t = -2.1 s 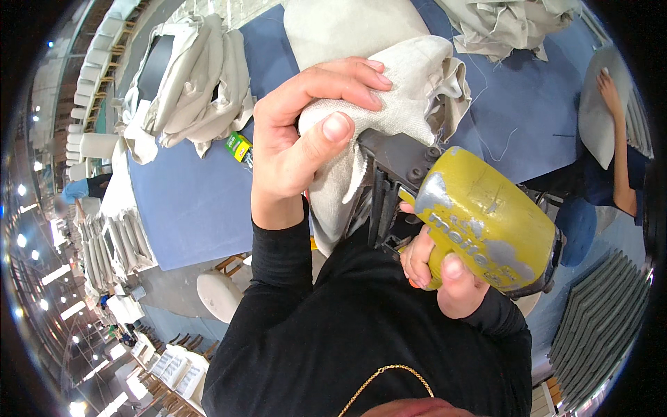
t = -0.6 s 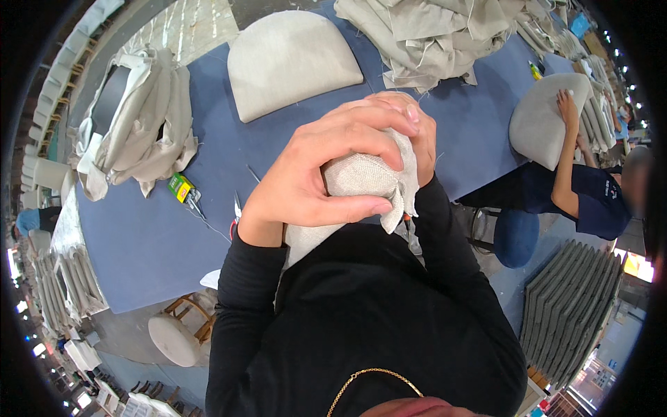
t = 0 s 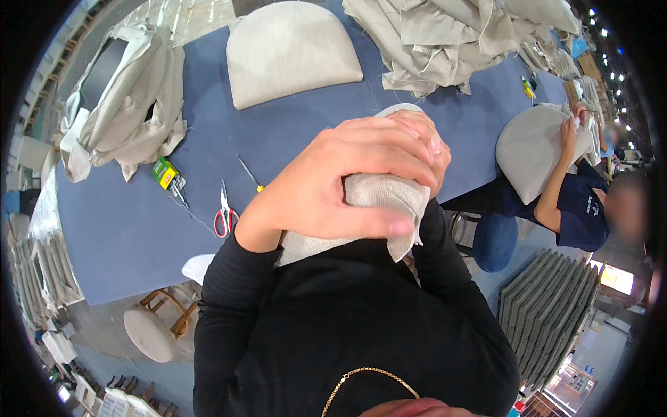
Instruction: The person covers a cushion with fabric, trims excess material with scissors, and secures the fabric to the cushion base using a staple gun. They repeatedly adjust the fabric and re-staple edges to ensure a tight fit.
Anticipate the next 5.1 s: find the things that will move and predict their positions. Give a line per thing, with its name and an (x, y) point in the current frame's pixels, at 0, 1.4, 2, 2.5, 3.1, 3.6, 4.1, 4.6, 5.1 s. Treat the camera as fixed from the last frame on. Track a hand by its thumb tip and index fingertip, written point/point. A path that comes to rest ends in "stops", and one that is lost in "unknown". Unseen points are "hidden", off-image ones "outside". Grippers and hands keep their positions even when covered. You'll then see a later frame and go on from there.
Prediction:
beige fabric-covered seat cushion: (375, 196) (354, 165) (382, 201) (304, 169) (300, 171) (303, 172) (343, 154) (327, 100) (296, 90)
yellow pneumatic staple gun: hidden hidden hidden (398, 180) (398, 180) (398, 180) (398, 180) (398, 180) (390, 158)
left hand: (401, 226)/(425, 186) (319, 240)/(292, 170) (265, 215)/(278, 208) (254, 189)/(228, 176) (246, 185)/(219, 172) (251, 184)/(223, 172) (259, 150)/(270, 155) (281, 113)/(280, 73) (243, 53)/(228, 51)
right hand: (431, 138)/(389, 128) (430, 103)/(400, 94) (455, 147)/(451, 128) (409, 170)/(392, 170) (373, 183)/(356, 189) (374, 183)/(359, 180) (409, 181)/(397, 148) (336, 160)/(341, 137) (376, 166)/(385, 159)

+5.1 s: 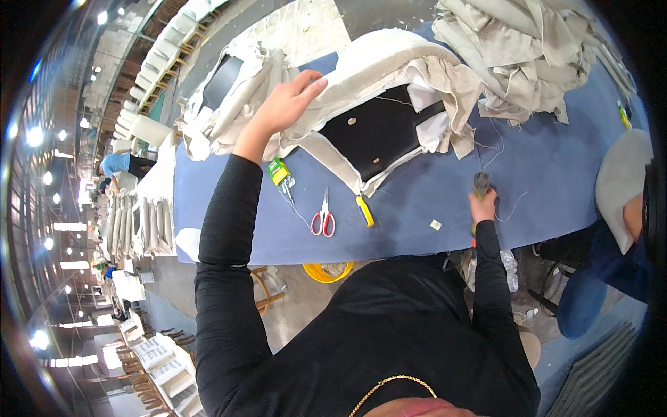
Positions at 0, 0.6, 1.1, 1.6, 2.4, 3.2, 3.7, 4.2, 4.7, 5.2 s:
beige fabric-covered seat cushion: (375, 113) (373, 102) (381, 97) (386, 97) (369, 98) (377, 98) (370, 100) stops
yellow pneumatic staple gun: (482, 188) (354, 140) (375, 125) (360, 130) (358, 135) (344, 142) (348, 145) (348, 152) (338, 157) (332, 161)
left hand: (324, 82)/(319, 79) (331, 78)/(333, 61) (340, 105)/(353, 65) (327, 114)/(355, 69) (319, 103)/(322, 79) (322, 131)/(336, 83) (308, 95)/(316, 105) (320, 132)/(326, 91) (314, 140)/(329, 92) (312, 142)/(330, 93)
right hand: (468, 194)/(479, 189) (344, 146)/(354, 126) (361, 132)/(372, 106) (351, 140)/(358, 113) (351, 145)/(356, 117) (339, 154)/(344, 128) (343, 156)/(347, 126) (341, 162)/(348, 134) (335, 169)/(340, 135) (329, 173)/(334, 137)

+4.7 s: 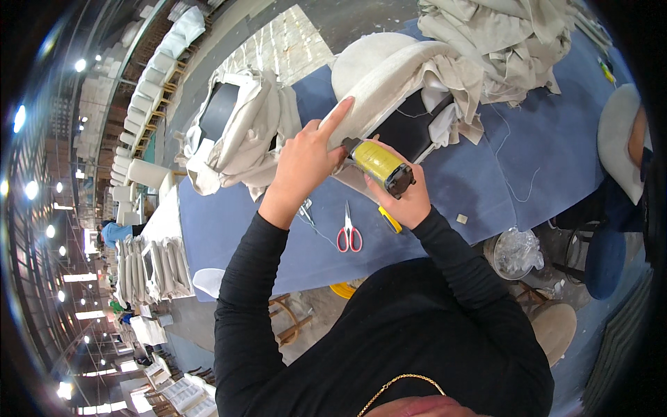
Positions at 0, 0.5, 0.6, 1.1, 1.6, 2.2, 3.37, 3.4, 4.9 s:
beige fabric-covered seat cushion: (392, 106) (392, 108) (391, 107) (388, 111) (385, 117) (380, 117) (378, 120) (379, 119) (383, 111)
yellow pneumatic staple gun: (379, 165) (374, 170) (371, 168) (372, 165) (376, 175) (382, 173) (381, 190) (376, 190) (377, 182)
left hand: (339, 152)/(349, 100) (337, 154)/(351, 101) (332, 157)/(349, 100) (328, 158)/(336, 105) (330, 157)/(339, 113) (331, 141)/(331, 121) (341, 153)/(325, 127) stops
right hand: (369, 179)/(369, 142) (363, 184)/(364, 145) (361, 186)/(360, 146) (361, 179)/(360, 145) (358, 190)/(362, 169) (367, 179)/(367, 162) (366, 201)/(368, 163) (361, 202)/(363, 162) (365, 195)/(365, 153)

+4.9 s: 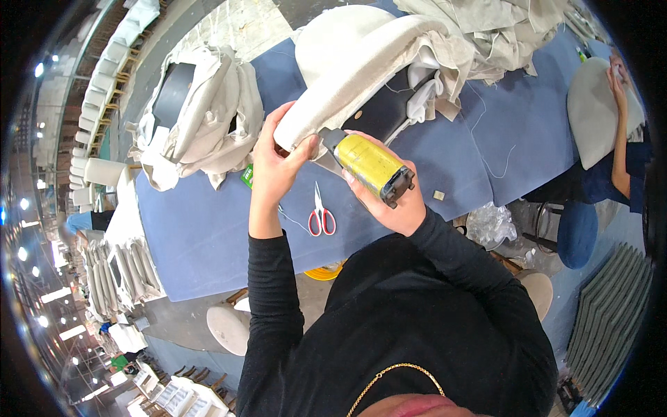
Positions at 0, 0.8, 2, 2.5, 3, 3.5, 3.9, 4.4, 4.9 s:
beige fabric-covered seat cushion: (367, 85) (363, 93) (482, 167) (484, 168) (489, 168) (496, 172) (499, 177) (486, 170) (475, 159)
yellow pneumatic staple gun: (369, 167) (421, 158) (480, 174) stops
left hand: (316, 138)/(295, 106) (316, 139)/(292, 109) (483, 223)/(476, 171) (476, 228)/(472, 185) (494, 214)/(487, 174) (498, 226)/(497, 185) (508, 232)/(504, 189) (511, 203)/(504, 153) (489, 223)/(461, 93)
right hand: (351, 181)/(351, 134) (421, 168)/(420, 140) (470, 116)/(439, 108) (480, 124)/(447, 113) (484, 121)/(451, 109) (491, 126)/(460, 115) (496, 131)/(465, 118) (484, 128)/(461, 116) (497, 103)/(470, 70)

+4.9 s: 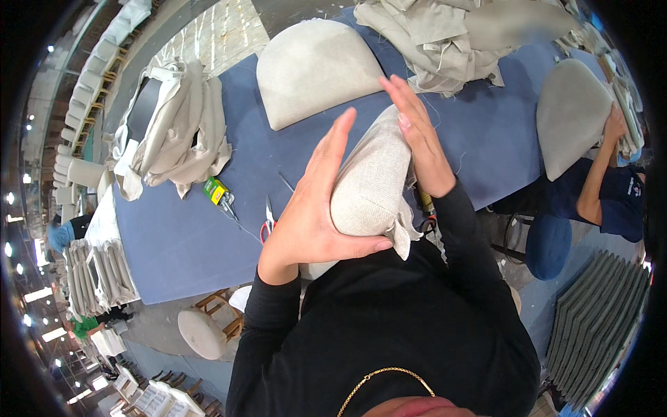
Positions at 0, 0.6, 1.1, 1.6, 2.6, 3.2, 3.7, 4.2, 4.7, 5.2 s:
beige fabric-covered seat cushion: (373, 179) (357, 179) (373, 192) (382, 228) (402, 162) (399, 162) (395, 159) (390, 165) (394, 167) (434, 157)
left hand: (385, 245)/(351, 114) (365, 244)/(309, 106) (393, 256)/(321, 115) (300, 212)/(315, 221) (364, 220)/(347, 182) (361, 227)/(345, 188) (361, 226)/(347, 187) (316, 194)/(322, 195) (327, 189)/(333, 182) (378, 149)/(396, 119)
right hand: (406, 118)/(384, 86) (394, 102)/(370, 78) (391, 170)/(342, 121) (462, 160)/(457, 151) (487, 190)/(464, 192) (470, 142)/(449, 144) (448, 130)/(444, 123) (457, 199)/(458, 190) (473, 190)/(470, 186) (517, 180)/(505, 168)

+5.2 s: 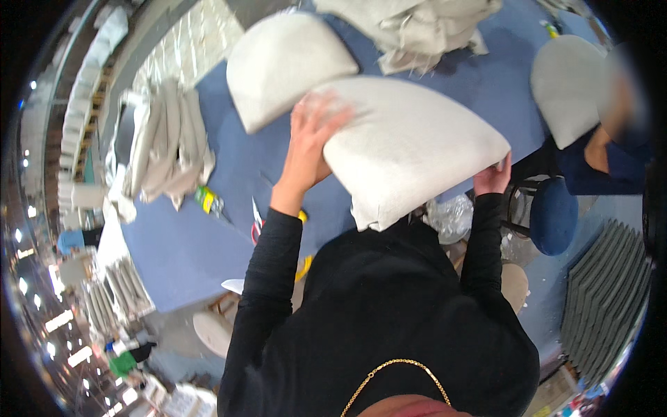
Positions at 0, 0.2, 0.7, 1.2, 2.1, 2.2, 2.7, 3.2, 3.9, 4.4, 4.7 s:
beige fabric-covered seat cushion: (406, 141) (407, 133) (287, 135) (318, 132) (338, 136) (335, 135) (315, 132) (310, 146) (317, 147) (303, 151) (287, 148)
yellow pneumatic staple gun: hidden hidden hidden (423, 174) (423, 174) (423, 174) (423, 174) (423, 174) (392, 157) (353, 137) (340, 135)
left hand: (338, 144)/(349, 111) (327, 133)/(345, 90) (255, 138)/(238, 105) (273, 138)/(255, 106) (293, 144)/(298, 79) (293, 141)/(299, 75) (275, 133)/(271, 73) (283, 129)/(282, 69) (288, 130)/(296, 66) (297, 93)/(280, 61) (284, 65)/(278, 64)
right hand: (508, 154)/(494, 141) (500, 134)/(484, 123) (378, 220)/(350, 207) outside outside outside outside (382, 160)/(387, 161) (389, 171)/(401, 152) (333, 149)/(350, 115) (312, 146)/(331, 111)

